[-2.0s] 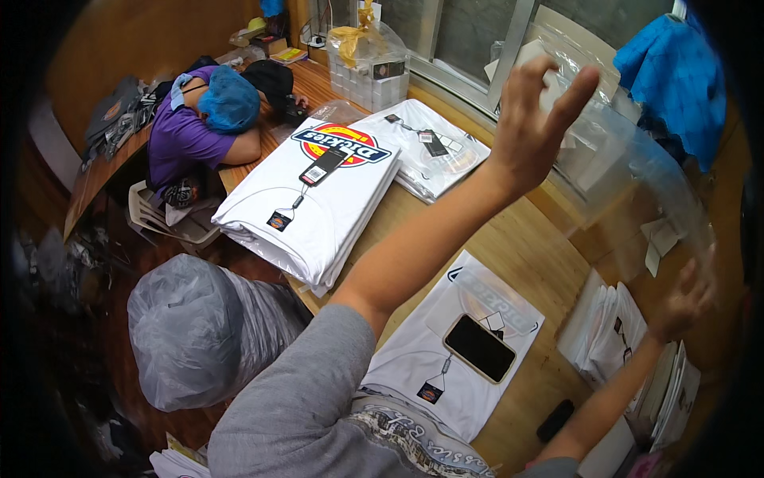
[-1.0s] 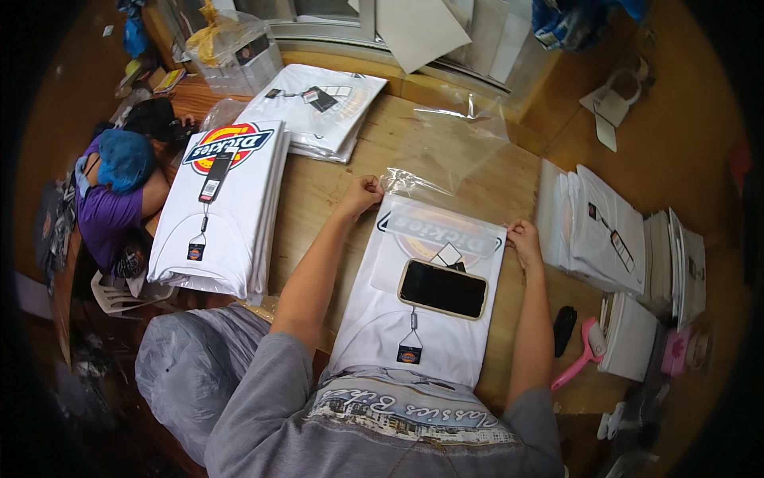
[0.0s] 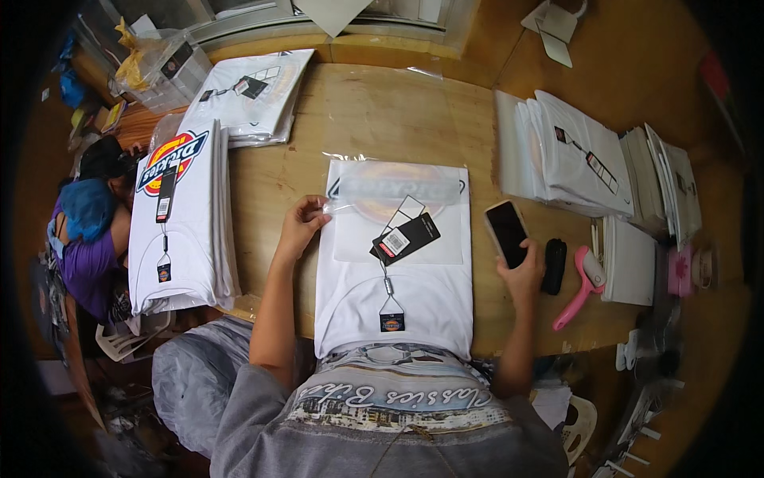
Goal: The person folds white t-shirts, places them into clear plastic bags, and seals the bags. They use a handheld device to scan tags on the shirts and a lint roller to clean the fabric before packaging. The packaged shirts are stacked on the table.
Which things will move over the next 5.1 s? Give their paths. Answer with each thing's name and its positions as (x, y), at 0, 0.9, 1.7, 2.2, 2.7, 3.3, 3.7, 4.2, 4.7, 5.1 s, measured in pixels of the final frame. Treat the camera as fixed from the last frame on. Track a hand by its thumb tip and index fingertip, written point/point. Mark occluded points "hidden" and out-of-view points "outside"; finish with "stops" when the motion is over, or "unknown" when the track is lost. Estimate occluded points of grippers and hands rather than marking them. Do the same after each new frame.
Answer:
clear plastic bag: (396, 143) (397, 180) (395, 206) (384, 237) (396, 265) (441, 205) (420, 161) (400, 205) (394, 203) (402, 203)
folded white t-shirt: (396, 257) (395, 259) (393, 259) (384, 238) (389, 264) (437, 199) (419, 158) (399, 195) (393, 196) (402, 194)
black smartphone: (509, 234) (527, 247) stops
left hand: (327, 216)/(325, 204) (327, 248)/(322, 227) (310, 280)/(309, 283) (314, 341)/(311, 341) (426, 249)/(439, 236) (420, 60)/(423, 44) (337, 191)/(344, 183) (328, 277)/(319, 258) (330, 284)/(322, 272) (338, 287)/(322, 275)
right hand: (500, 259)/(519, 245) (462, 248)/(473, 223) (470, 291)/(470, 291) (468, 307)/(467, 306) (473, 344)/(479, 325) (567, 181)/(566, 155) (531, 202)/(525, 184) (357, 292)/(354, 282) (342, 305)/(347, 299) (402, 325)/(406, 322)

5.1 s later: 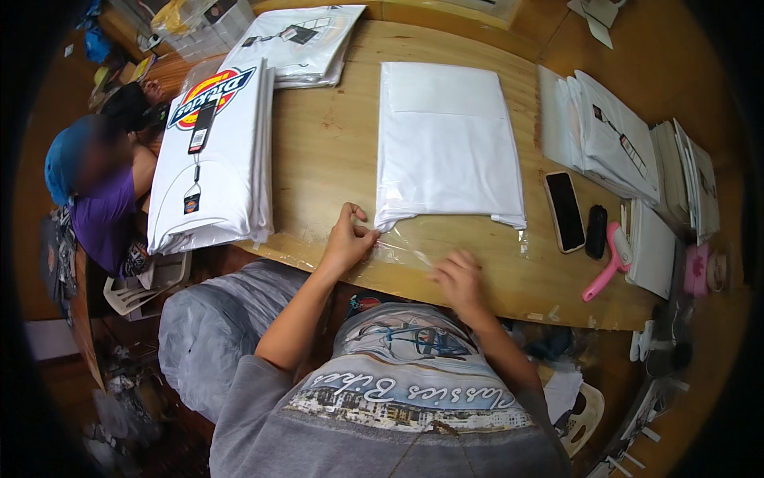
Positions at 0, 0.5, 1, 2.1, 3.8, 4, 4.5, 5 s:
clear plastic bag: (448, 153) (447, 161) (444, 157) (443, 153) (441, 212) (438, 216) (437, 213) (437, 225)
folded white t-shirt: (448, 143) (448, 153) (444, 151) (443, 153) (440, 213) (437, 217) (435, 213) (436, 224)
left hand: (375, 233)/(360, 220) (352, 249)/(363, 231) (360, 255)/(360, 245) (364, 211)/(356, 197) (450, 176)/(440, 146) (445, 176)/(436, 148) (384, 152)/(365, 132) (366, 220)/(349, 185)
right hand: (440, 277)/(444, 274) (568, 328)/(568, 319) (517, 257)/(509, 244) (503, 217)/(507, 208) (458, 169)/(475, 147) (455, 170)/(471, 148) (495, 191)/(518, 179) (598, 164)/(597, 163)

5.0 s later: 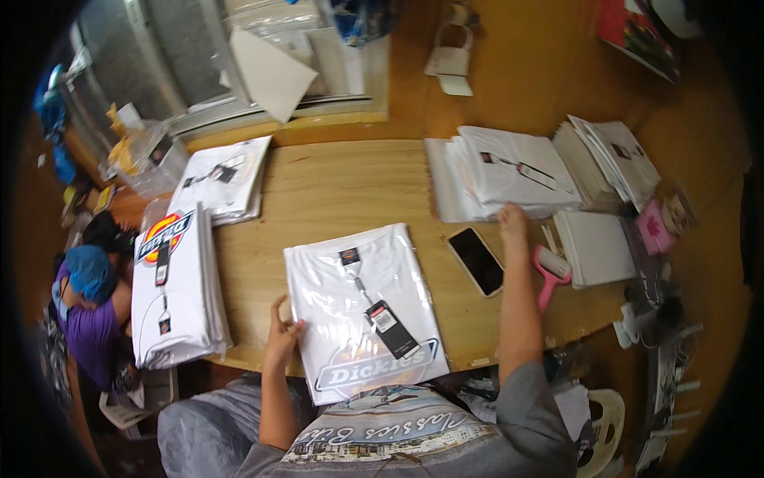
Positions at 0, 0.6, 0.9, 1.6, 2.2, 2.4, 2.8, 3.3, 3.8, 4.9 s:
clear plastic bag: (364, 313) (367, 298) hidden hidden hidden hidden hidden hidden hidden hidden
folded white t-shirt: (364, 313) (367, 298) hidden hidden hidden hidden hidden hidden hidden hidden
bagged white t-shirt: (517, 167) (427, 222) (364, 286) (365, 303) hidden hidden hidden hidden hidden hidden
bagged white t-shirt: hidden (505, 167) (505, 167) (435, 204) (368, 280) (372, 278) hidden hidden hidden hidden
bagged white t-shirt: hidden hidden hidden (524, 163) (508, 173) (502, 172) (365, 284) (366, 279) (352, 286) hidden
bagged white t-shirt: hidden hidden hidden hidden hidden hidden (500, 174) (501, 171) (439, 216) (349, 240)
left hand: (302, 324)/(283, 297) (279, 290)/(308, 300) (311, 300)/(303, 293) (283, 285)/(300, 279) (308, 292)/(287, 267) (301, 286)/(306, 274) (302, 299)/(294, 281) (313, 295)/(294, 268) (285, 274)/(301, 266) (298, 295)/(284, 271)
right hand: (504, 202)/(505, 201) (462, 271)/(466, 244) (465, 263)/(463, 255) (479, 243)/(484, 219) (509, 189)/(515, 191) (504, 190)/(517, 181) (449, 273)/(442, 269) (516, 186)/(521, 188) (496, 232)/(493, 214) (422, 280)/(439, 233)

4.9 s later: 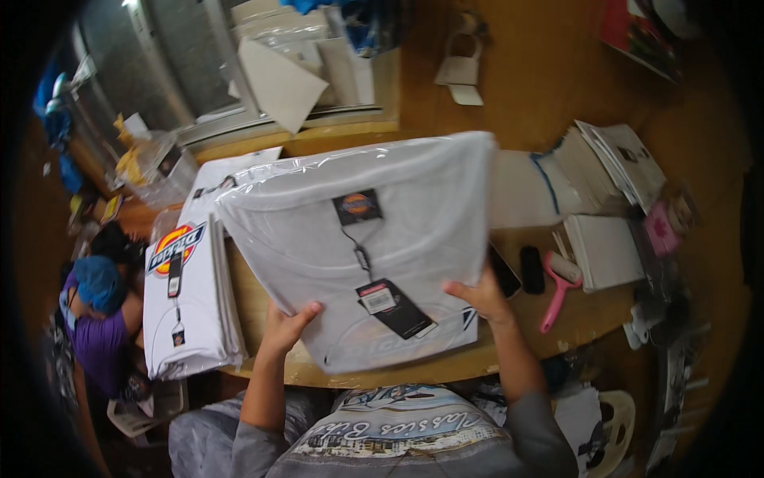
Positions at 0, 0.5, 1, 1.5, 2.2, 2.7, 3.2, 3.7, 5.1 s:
bagged white t-shirt: (370, 251) (404, 296) (379, 294) (379, 300) (390, 295) (390, 295) (390, 295) (382, 301) (368, 298)
blue fabric strap: (547, 182) (547, 182) (547, 182) (547, 179) (459, 242) (387, 247) (322, 247) (305, 286) hidden
left hand: (321, 307)/(305, 283) (327, 308)/(318, 285) (330, 287)/(322, 284) (318, 292)/(285, 267) (387, 298)/(386, 306) (342, 254)/(340, 269) (315, 220)/(316, 226) (313, 276)/(312, 278) (293, 261)/(286, 260)
right hand: (443, 290)/(459, 243) (456, 307)/(457, 280) (425, 273)/(428, 266) (549, 203)/(554, 203) (561, 178)/(560, 174) (457, 242)/(453, 249) (438, 202)/(434, 204) (443, 232)/(437, 237) (443, 294)/(434, 295)

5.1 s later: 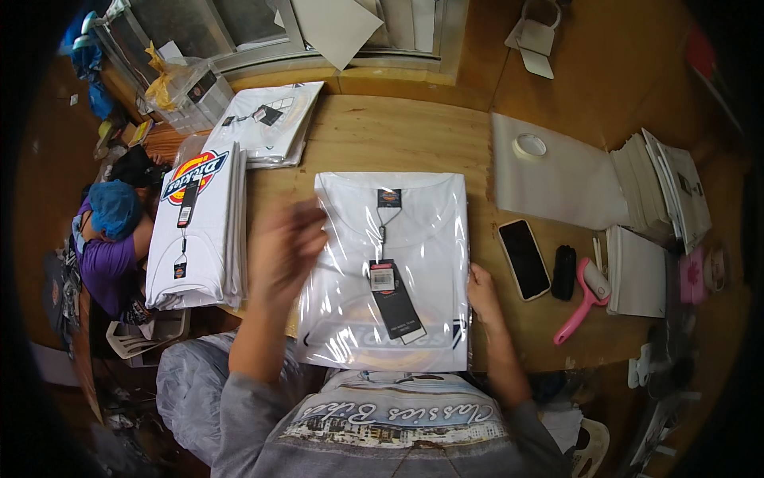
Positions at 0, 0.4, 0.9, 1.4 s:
left hand: (303, 210)/(294, 207) (456, 274)/(467, 276) (451, 291)/(460, 287) (462, 291)/(469, 282)
right hand: (465, 271)/(456, 270) (455, 281)/(452, 278) (483, 272)/(481, 268) (471, 269)/(472, 264)

